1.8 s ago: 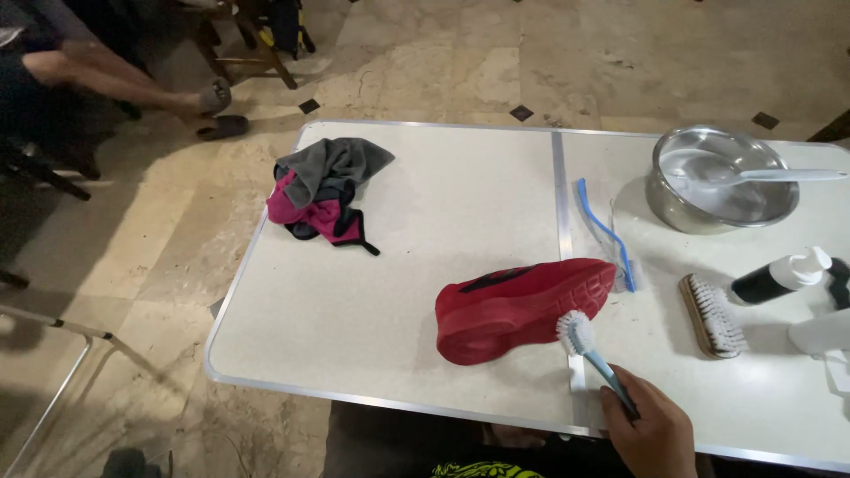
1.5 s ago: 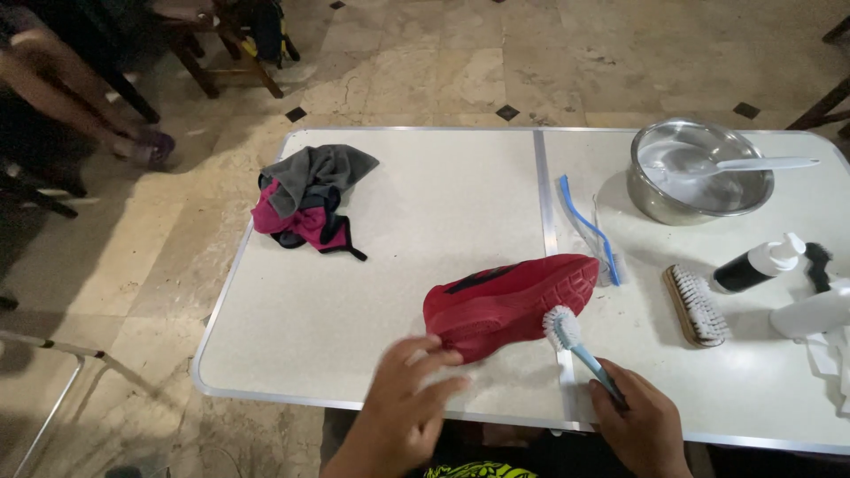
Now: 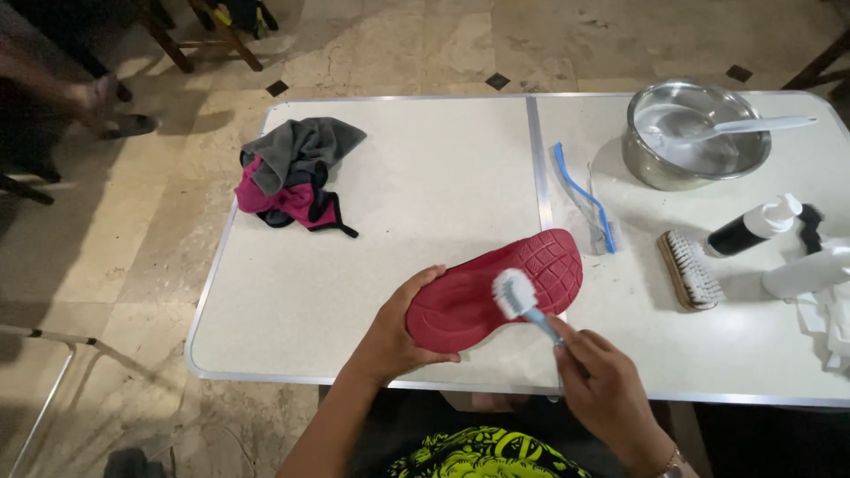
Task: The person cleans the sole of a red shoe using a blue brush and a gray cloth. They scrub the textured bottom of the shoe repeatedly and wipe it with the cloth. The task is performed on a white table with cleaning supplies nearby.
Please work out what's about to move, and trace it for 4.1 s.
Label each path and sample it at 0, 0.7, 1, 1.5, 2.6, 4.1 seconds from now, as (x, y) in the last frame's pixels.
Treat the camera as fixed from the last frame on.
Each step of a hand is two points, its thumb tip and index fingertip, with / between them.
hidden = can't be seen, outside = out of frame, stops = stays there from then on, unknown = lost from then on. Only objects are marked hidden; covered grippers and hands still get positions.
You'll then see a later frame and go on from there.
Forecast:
light blue scrub brush: (531, 311) (569, 306) (536, 328) (563, 317) (556, 314) (611, 287)
left hand: (460, 364)/(437, 271) (465, 366)/(447, 275) (465, 362)/(447, 274) (467, 363)/(448, 272) (466, 361)/(447, 272) (450, 338)/(438, 280)
right hand: (561, 351)/(551, 313) (591, 345)/(584, 312) (567, 358)/(558, 323) (589, 351)/(585, 315) (583, 350)/(576, 315) (625, 337)/(630, 299)

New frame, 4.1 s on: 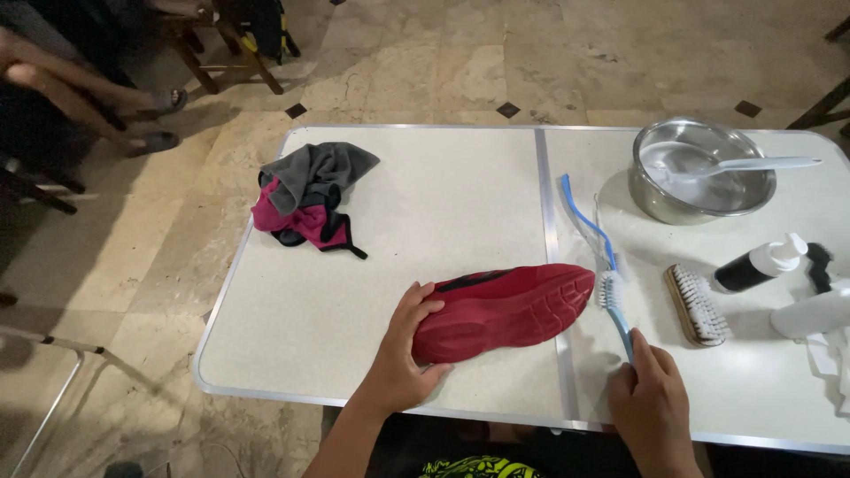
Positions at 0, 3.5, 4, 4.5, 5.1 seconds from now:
light blue scrub brush: (616, 316) (632, 343) stops
white folding table: (551, 270) (551, 270) (552, 272) (550, 264) (555, 251)
left hand: (453, 363)/(444, 304) outside/(326, 471) (306, 386)/(313, 378) (305, 387)/(302, 382) (305, 382)/(313, 381)
right hand: (630, 368)/(635, 330) (707, 457)/(703, 430) (753, 427)/(745, 429) (801, 403)/(783, 396) (763, 394)/(731, 390)

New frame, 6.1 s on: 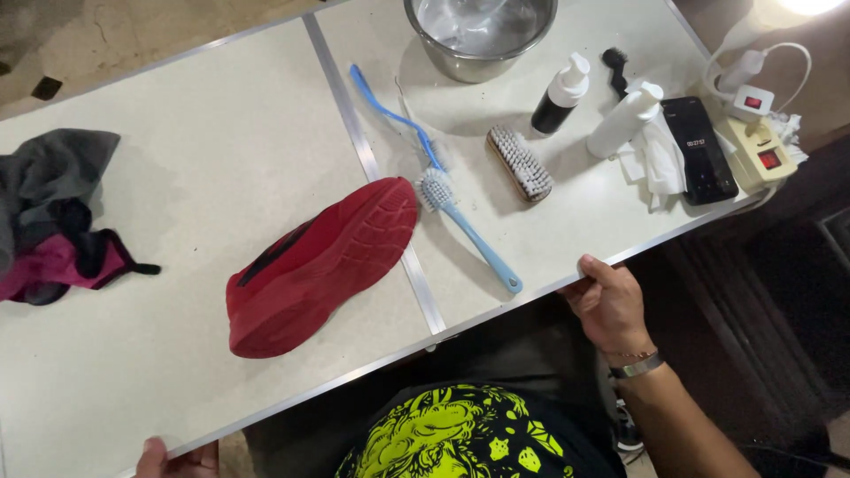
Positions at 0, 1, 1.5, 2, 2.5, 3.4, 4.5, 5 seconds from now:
red shoe: (321, 268) (321, 268) (358, 253) (353, 293) (356, 298) (355, 297) (277, 307) (277, 307)
light blue scrub brush: (466, 228) (466, 228) (484, 212) (473, 225) (461, 214) (436, 281) (394, 316) (376, 305)
left hand: (157, 436)/(140, 413) (267, 404)/(262, 396) (325, 333)/(276, 272) (344, 383)/(273, 309) (350, 389)/(286, 311) (350, 387)/(290, 308) (90, 304)/(56, 285) outside

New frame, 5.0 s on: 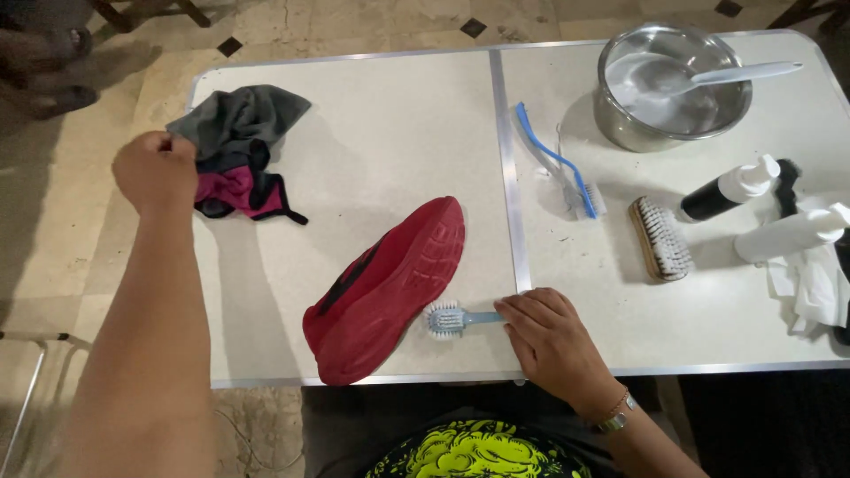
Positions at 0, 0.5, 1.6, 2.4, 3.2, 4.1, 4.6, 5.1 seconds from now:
red shoe: (385, 288) (385, 288) (386, 291) (393, 287) (436, 281) (447, 299) stops
light blue scrub brush: (475, 317) (498, 322) (268, 340) (322, 321) (476, 390) (554, 272) (535, 267) (634, 254)
gray cloth: (239, 121) (236, 19) (557, 230) (576, 258) (590, 290) stops
left hand: (173, 142)/(180, 155) outside (341, 369)/(289, 311) (368, 389)/(333, 293) (408, 407)/(447, 347) (415, 387)/(400, 292) (427, 381)/(398, 288) (418, 353)/(394, 290)
right hand: (504, 325)/(494, 305) (546, 302)/(552, 266) (534, 252)/(541, 236) (551, 291)/(557, 270) (548, 438)/(550, 388) (589, 318)/(583, 290) (566, 326)/(560, 291) (644, 311)/(654, 277)

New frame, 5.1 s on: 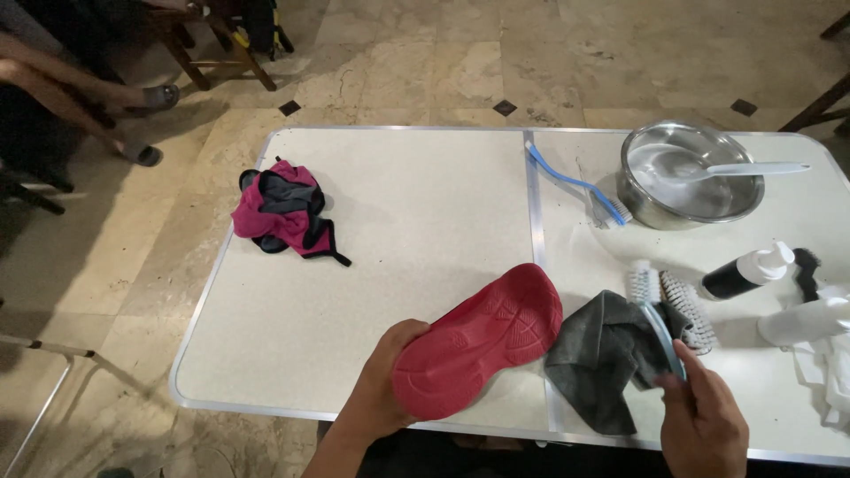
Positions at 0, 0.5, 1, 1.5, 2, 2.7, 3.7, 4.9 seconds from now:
red shoe: (477, 343) (466, 337) (465, 329) (466, 326) (471, 345) (467, 352) (493, 330) (491, 324)
light blue scrub brush: (656, 319) (556, 298) (659, 313) (670, 343) stops
gray cloth: (608, 356) (563, 364) (544, 364) (544, 361) (615, 289) (531, 289) (412, 391) (451, 384)
right hand: (667, 376)/(676, 343) (570, 341)/(570, 310) (678, 367)/(673, 337) (514, 390)/(542, 387) (662, 310)/(665, 309) (535, 319)/(537, 306) (414, 463)/(397, 450) (467, 430)/(452, 418)

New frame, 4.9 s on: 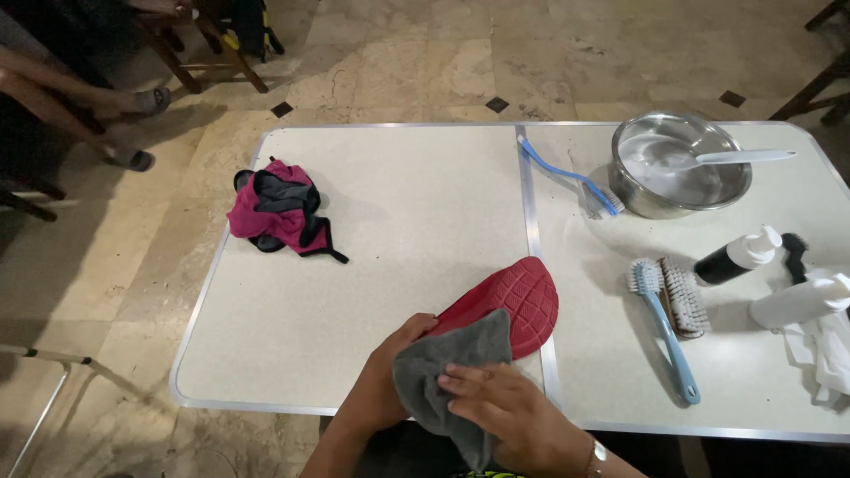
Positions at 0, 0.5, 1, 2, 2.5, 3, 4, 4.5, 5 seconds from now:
red shoe: (489, 316) (474, 334) (468, 344) (500, 317) (504, 314) (475, 336) (474, 345) (454, 358) (534, 296)
gray cloth: (452, 374) (634, 290) (546, 292) (445, 356) (475, 354) (656, 311) (544, 275) (521, 312) (478, 341)
left hand: (443, 374)/(438, 322) (448, 378)/(452, 332) (454, 375)/(451, 329) (455, 374)/(454, 335) stops
right hand: (468, 420)/(453, 408) (648, 321)/(675, 302) (515, 329)/(503, 287) (463, 435)/(407, 398) (522, 434)/(469, 405) (680, 329)/(693, 317) (532, 286)/(531, 254) (498, 349)/(491, 305) (436, 423)/(427, 354)

